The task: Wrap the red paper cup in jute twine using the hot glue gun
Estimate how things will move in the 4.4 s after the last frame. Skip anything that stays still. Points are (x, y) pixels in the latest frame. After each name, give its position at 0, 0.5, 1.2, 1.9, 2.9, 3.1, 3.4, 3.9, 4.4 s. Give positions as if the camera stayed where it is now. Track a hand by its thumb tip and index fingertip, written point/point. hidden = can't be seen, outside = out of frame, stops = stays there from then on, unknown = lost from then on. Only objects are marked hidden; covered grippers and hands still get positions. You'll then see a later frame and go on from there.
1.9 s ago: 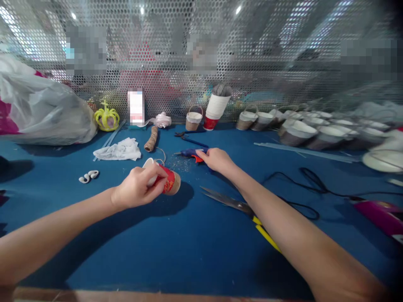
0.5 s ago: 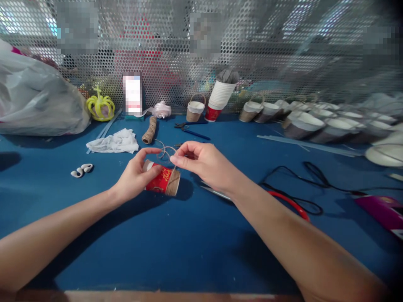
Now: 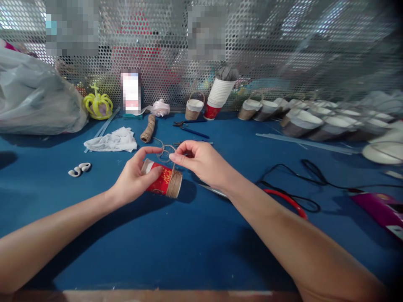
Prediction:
red paper cup: (164, 180) (163, 179) (164, 179) (164, 179) (153, 165) (153, 165) (154, 167) (159, 161) (159, 170)
jute twine strand: (169, 152) (168, 153) (168, 155) (169, 152) (153, 147) stops
left hand: (163, 168)/(162, 153) (162, 169)/(162, 154) (162, 171)/(162, 157) (161, 175)/(163, 159) (150, 151)/(148, 145) (150, 152)/(149, 145) (153, 153)/(150, 146) (157, 163)/(156, 148) (159, 155)/(165, 151)
right hand: (166, 157)/(176, 159) (165, 158)/(174, 162) (162, 161)/(175, 166) (169, 157)/(178, 164) (163, 168)/(164, 151) (163, 168)/(162, 153) (165, 170)/(162, 159) (172, 154)/(171, 145) (173, 180)/(168, 152)

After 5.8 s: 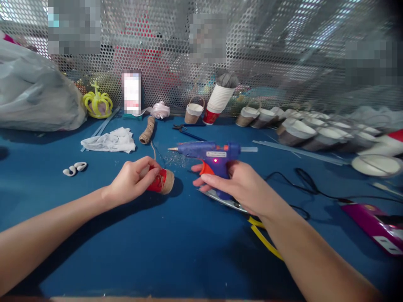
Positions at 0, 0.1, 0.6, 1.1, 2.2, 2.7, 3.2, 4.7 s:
blue hot glue gun: (211, 154) (210, 156) (202, 177) (200, 184) (197, 188) (203, 180) stops
right hand: (199, 173)/(196, 169) (199, 176)/(194, 174) (194, 189)/(211, 204) (196, 192)/(199, 199) (195, 195)/(202, 203) (200, 187)/(199, 194) (201, 188)/(205, 201) (197, 192)/(200, 198)

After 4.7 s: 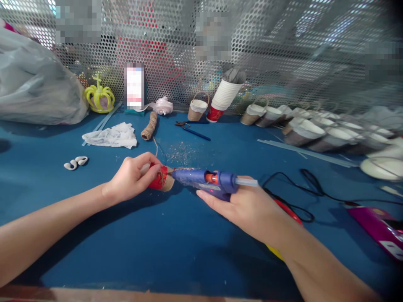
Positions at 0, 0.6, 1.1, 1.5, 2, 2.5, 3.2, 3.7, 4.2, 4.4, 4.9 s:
red paper cup: (160, 178) (159, 176) (161, 179) (161, 179) (159, 177) (158, 176) (162, 181) (164, 181) (166, 186) (165, 189) (162, 183)
blue hot glue gun: (207, 180) (204, 185) (205, 174) (202, 171) (205, 179) (203, 184) (205, 162) (203, 144) (205, 148) stops
jute twine strand: (156, 147) (156, 147) (156, 147) (156, 147) (156, 147) (156, 147) (156, 147) (156, 147) (156, 147) (155, 157) (177, 154)
left hand: (158, 166)/(158, 169) (157, 165)/(157, 169) (158, 169)/(158, 172) (158, 170)/(158, 173) (158, 164)/(156, 169) (158, 163)/(156, 168) (158, 171)/(158, 174) (162, 180)/(166, 181) (162, 188)/(167, 189) (161, 191)/(165, 193) (162, 168)/(161, 169)
right hand: (200, 190)/(203, 196) (202, 192)/(202, 198) (199, 183)/(219, 201) (197, 182)/(210, 197) (199, 188)/(205, 196) (200, 192)/(205, 200) (197, 176)/(209, 187) (196, 145)/(203, 155) (167, 149)/(169, 167) (152, 166)/(155, 168) (176, 146)/(180, 151)

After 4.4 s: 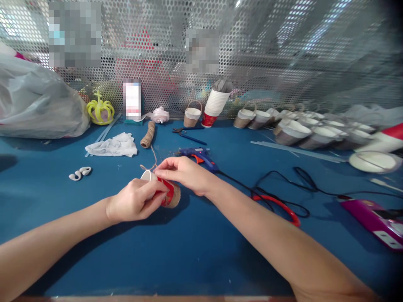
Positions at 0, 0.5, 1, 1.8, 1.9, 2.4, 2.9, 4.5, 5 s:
red paper cup: (165, 192) (162, 188) (161, 191) (163, 193) (163, 192) (163, 193) (163, 193) (154, 177) (154, 177)
jute twine strand: (155, 164) (174, 159) (172, 160) (171, 162) (170, 162) (168, 162) (167, 163) (154, 153) (154, 153)
left hand: (161, 194)/(166, 196) (161, 173)/(160, 174) (164, 174)/(161, 176) (161, 179)/(160, 180) (161, 179)/(161, 181) (159, 182)/(160, 182) (158, 182)/(160, 183) (153, 160)/(150, 164) (153, 161)/(150, 164)
right hand: (152, 172)/(155, 174) (173, 152)/(177, 157) (172, 154)/(175, 159) (170, 160)/(173, 163) (169, 161)/(172, 164) (168, 164)/(170, 167) (167, 164)/(170, 168) unknown

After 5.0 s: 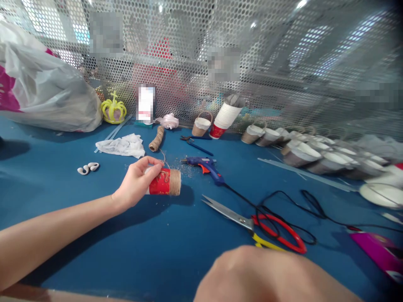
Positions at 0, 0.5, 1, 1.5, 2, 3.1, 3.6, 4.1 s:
red paper cup: (163, 181) (167, 183) (171, 173) (168, 186) (171, 192) (165, 185) stops
blue hot glue gun: (205, 164) (205, 164) (205, 164) (205, 164) (207, 164) (211, 185) (211, 190) (211, 193)
left hand: (164, 165)/(160, 168) (165, 171)/(166, 172) (172, 174)/(171, 159) (172, 174)/(174, 170) (172, 180)/(174, 184) (167, 172)/(162, 176) (167, 172)/(163, 176) (167, 175)/(164, 178)

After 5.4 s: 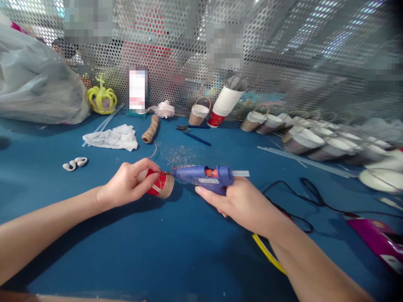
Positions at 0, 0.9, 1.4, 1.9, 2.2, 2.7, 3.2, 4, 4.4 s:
blue hot glue gun: (205, 176) (206, 180) (202, 174) (205, 186) (203, 190) (215, 166) (206, 148) (205, 155) (205, 155)
jute twine strand: (155, 150) (155, 150) (155, 150) (155, 150) (155, 150) (155, 150) (155, 150) (154, 155) (162, 162)
left hand: (156, 175)/(157, 174) (155, 175)/(156, 174) (155, 176)/(157, 174) (157, 169)/(156, 171) (157, 169)/(155, 173) (156, 168)/(154, 171) (154, 172)/(155, 172) (152, 172)/(159, 173) (151, 165)/(157, 164)
right hand: (197, 188)/(209, 201) (200, 189)/(217, 205) (195, 187)/(213, 201) (200, 193)/(201, 202) (201, 198)/(197, 203) (203, 180)/(211, 188) (198, 148)/(204, 158) (155, 176)/(157, 175) (163, 170)/(168, 170)

